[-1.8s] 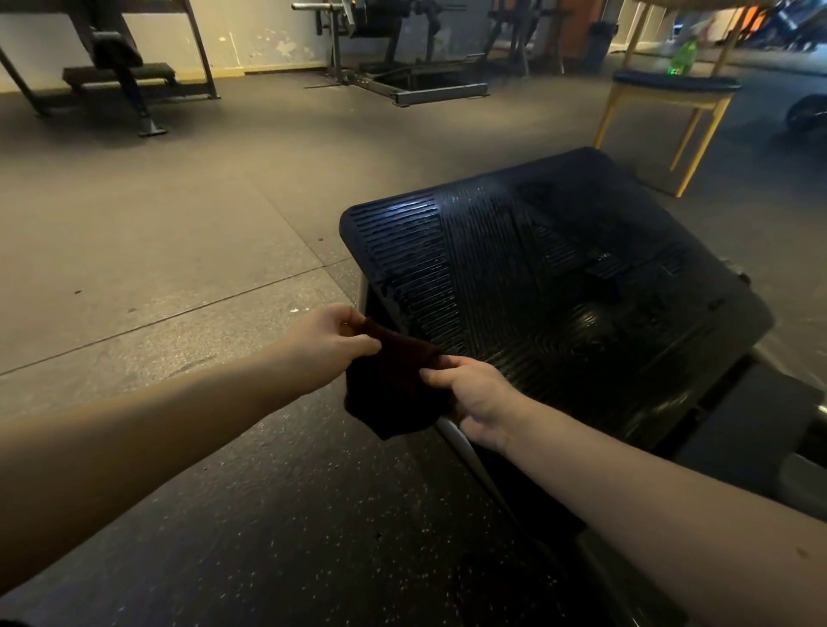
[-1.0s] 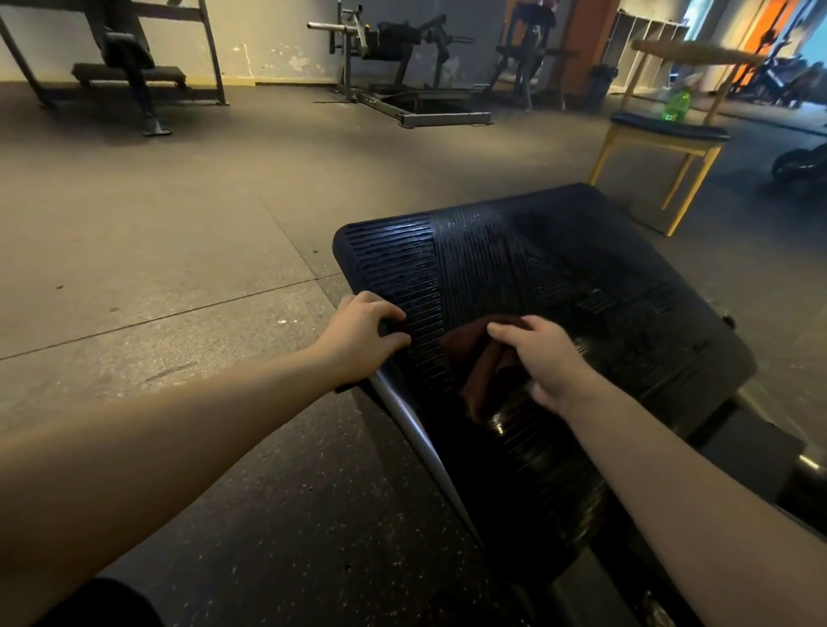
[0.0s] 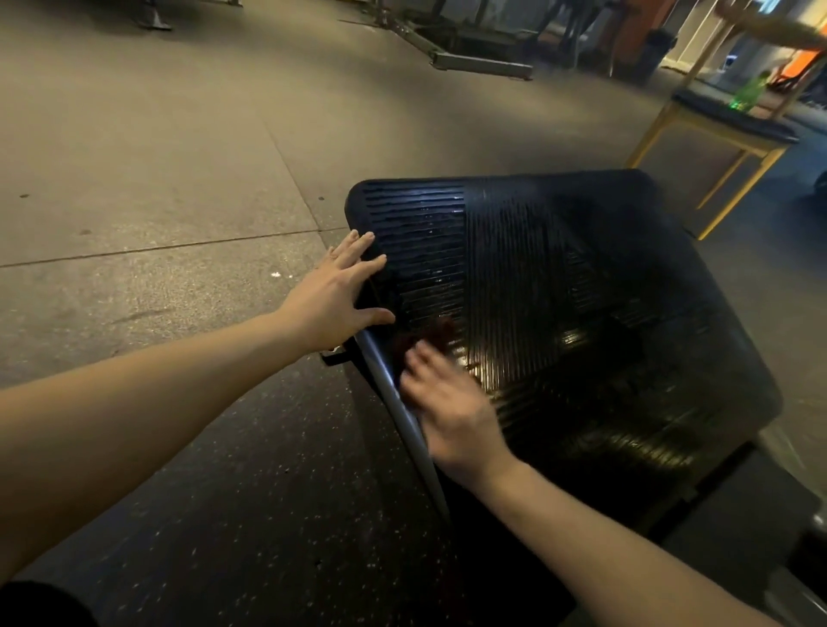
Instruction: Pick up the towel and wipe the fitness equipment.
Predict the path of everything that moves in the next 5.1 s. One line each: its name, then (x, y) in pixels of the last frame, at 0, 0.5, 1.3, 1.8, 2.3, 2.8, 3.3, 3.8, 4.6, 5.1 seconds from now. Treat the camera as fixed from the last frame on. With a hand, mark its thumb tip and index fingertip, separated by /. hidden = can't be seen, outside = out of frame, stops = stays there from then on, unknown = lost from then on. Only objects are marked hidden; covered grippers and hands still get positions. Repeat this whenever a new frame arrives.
dark red-brown towel: (426, 346) (410, 300) (463, 255) (485, 245) (492, 165) (520, 294) (511, 168) (537, 294) (530, 172) (553, 293)
left hand: (392, 311)/(383, 251) (387, 257)/(373, 203) (377, 234)/(373, 187) (442, 307)/(430, 232) (440, 306)/(429, 231) (480, 278)/(467, 210) (470, 281)/(463, 218) (484, 278)/(487, 231) (499, 306)/(492, 234) (518, 311)/(502, 238)
right hand: (418, 401)/(408, 371) (412, 361)/(396, 338) (446, 298)/(446, 277) (476, 276)/(471, 263) (480, 184)/(477, 169) (502, 337)/(494, 308) (501, 169)/(499, 162) (526, 329)/(523, 303) (528, 192)/(527, 177) (552, 324)/(547, 301)

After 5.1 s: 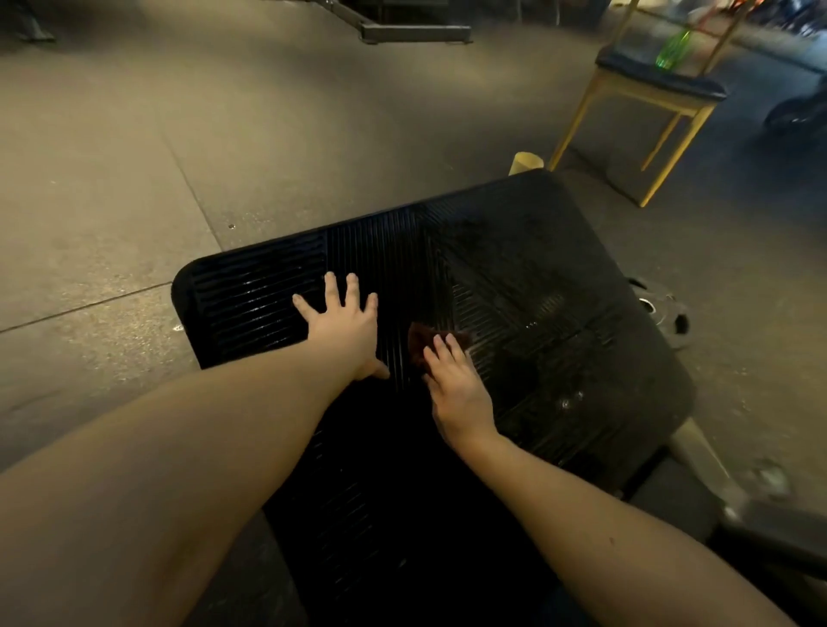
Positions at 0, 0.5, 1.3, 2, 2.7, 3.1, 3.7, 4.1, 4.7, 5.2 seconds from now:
dark red-brown towel: (430, 343) (422, 209) (308, 345) (267, 247) (182, 275) (220, 278) outside outside outside outside
left hand: (388, 373)/(370, 291) (381, 372)/(370, 288) (314, 360)/(303, 319) (316, 277)/(317, 255) (257, 291)/(265, 273) (281, 300)/(286, 278) outside outside outside outside
right hand: (430, 379)/(427, 351) (421, 212)/(423, 203) (324, 331)/(299, 328) (330, 349)/(340, 304) (328, 345)/(336, 305) (337, 348)/(344, 306) outside outside outside outside

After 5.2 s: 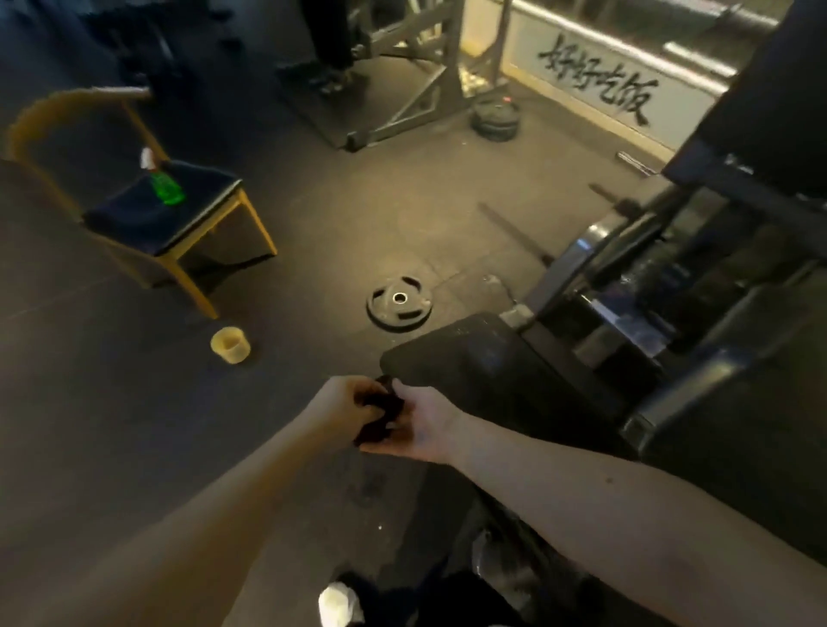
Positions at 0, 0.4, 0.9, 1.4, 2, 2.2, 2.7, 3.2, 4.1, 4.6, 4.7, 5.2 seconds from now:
dark red-brown towel: (380, 411) (432, 331) (451, 318) (467, 340) (521, 425) (500, 398) (472, 395) (473, 388) (490, 367) (467, 399) (471, 374) (435, 406)
left hand: (381, 408)/(391, 399) (425, 325)/(436, 323) (452, 295)/(452, 296) (470, 322)/(477, 327) (475, 377)/(504, 381) (474, 376)/(500, 378) (446, 372)/(477, 381) (451, 369)/(478, 377) (459, 356)/(484, 360) (460, 356)/(485, 358) (460, 355)/(485, 358) (448, 351)/(473, 355)
right hand: (390, 387)/(374, 399) (442, 329)/(433, 329) (459, 326)/(462, 329) (477, 345)/(484, 352) (510, 419)/(521, 422) (490, 397)/(501, 397) (457, 397)/(473, 397) (467, 389)/(479, 385) (483, 371)/(492, 367) (457, 401)/(469, 399) (465, 376)/(474, 372) (428, 413)/(435, 402)

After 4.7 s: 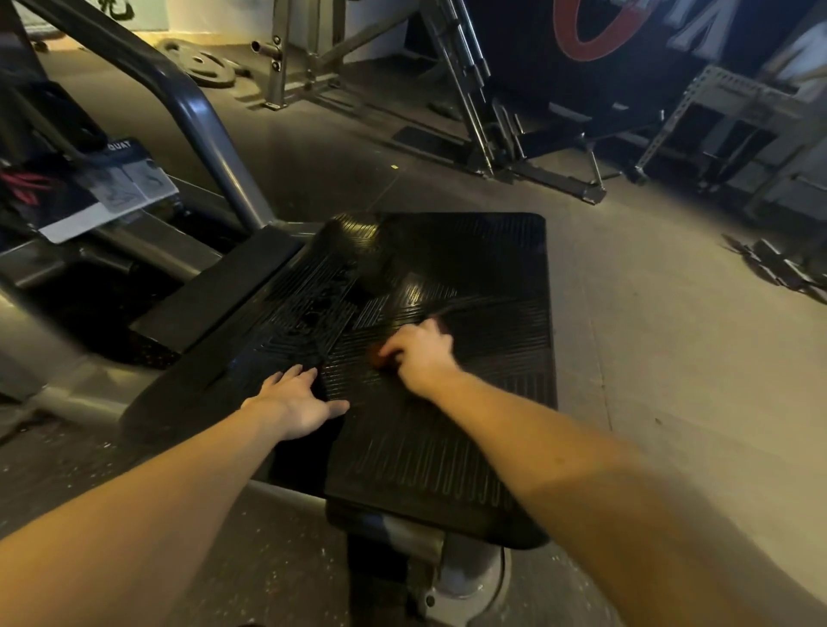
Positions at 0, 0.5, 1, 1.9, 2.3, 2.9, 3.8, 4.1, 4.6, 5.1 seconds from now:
dark red-brown towel: (392, 350) (528, 350) (359, 391) (291, 398) (364, 294) (296, 381) (255, 370) (288, 278) (246, 353) (247, 304)
left hand: (348, 400)/(312, 366) (364, 420)/(326, 382) (325, 430)/(291, 391) (249, 407)/(214, 385) (256, 400)/(222, 378) (251, 401)/(230, 387) (227, 327)/(229, 333) (223, 378)/(190, 360) (234, 388)/(191, 362) (234, 389)/(192, 362)
right hand: (402, 359)/(380, 351) (550, 353)/(523, 353) (380, 395)/(354, 396) (312, 398)/(290, 396) (371, 299)/(361, 297) (312, 381)/(297, 380) (246, 351)/(253, 339) (291, 297)/(290, 285) (276, 353)/(248, 348) (257, 305)/(242, 301)

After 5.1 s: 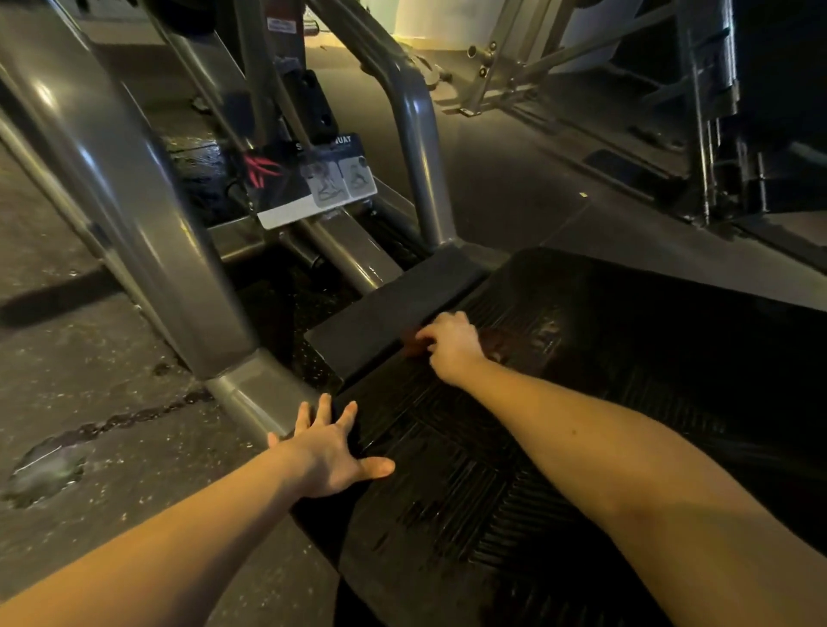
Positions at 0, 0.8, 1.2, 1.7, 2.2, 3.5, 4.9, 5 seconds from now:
dark red-brown towel: (421, 343) (375, 390) (416, 392) (438, 420) (437, 503) (347, 459) (445, 428) (433, 440)
left hand: (395, 463)/(354, 399) (393, 460)/(347, 400) (384, 455)/(339, 405) (430, 432)/(397, 371) (417, 491)/(430, 427) (343, 453)/(333, 456) (443, 420)/(446, 415) (429, 439)/(433, 434)
right hand: (432, 348)/(416, 336) (388, 386)/(370, 386) (432, 386)/(412, 381) (431, 394)/(449, 383) (447, 450)/(471, 430) (442, 518)/(452, 468) (511, 513)/(510, 466) (517, 526)/(516, 478)

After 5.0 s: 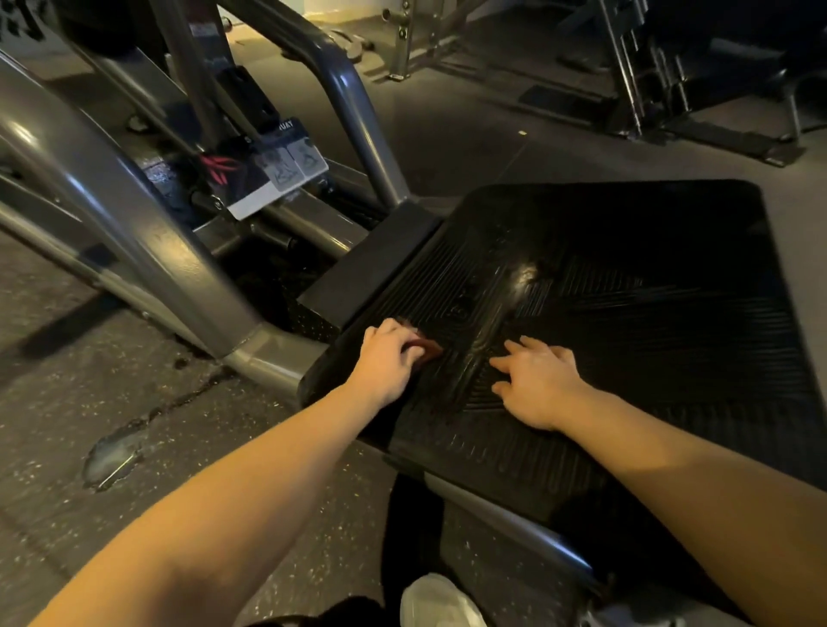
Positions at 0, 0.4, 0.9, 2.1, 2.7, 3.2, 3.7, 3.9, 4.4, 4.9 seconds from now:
dark red-brown towel: (421, 346) (385, 401) (450, 343) (541, 404) (557, 465) (592, 501) (713, 433) (691, 386) (656, 495) (663, 519)
left hand: (418, 346)/(421, 344) (384, 401)/(388, 399) (448, 337)/(447, 333) (542, 396)/(535, 393) (553, 452)/(547, 443) (596, 506)/(591, 483) (700, 428)/(693, 367) (645, 442)/(618, 379) (559, 484)/(551, 422) (556, 485)/(548, 425)
right hand: (493, 380)/(489, 353) (549, 432)/(547, 388) (549, 430)/(546, 386) (691, 451)/(668, 409) (689, 454)/(665, 411) (691, 481)/(657, 439) (738, 418)/(687, 386) (723, 371)/(689, 335) (677, 562)/(634, 546) (697, 560)/(650, 534)

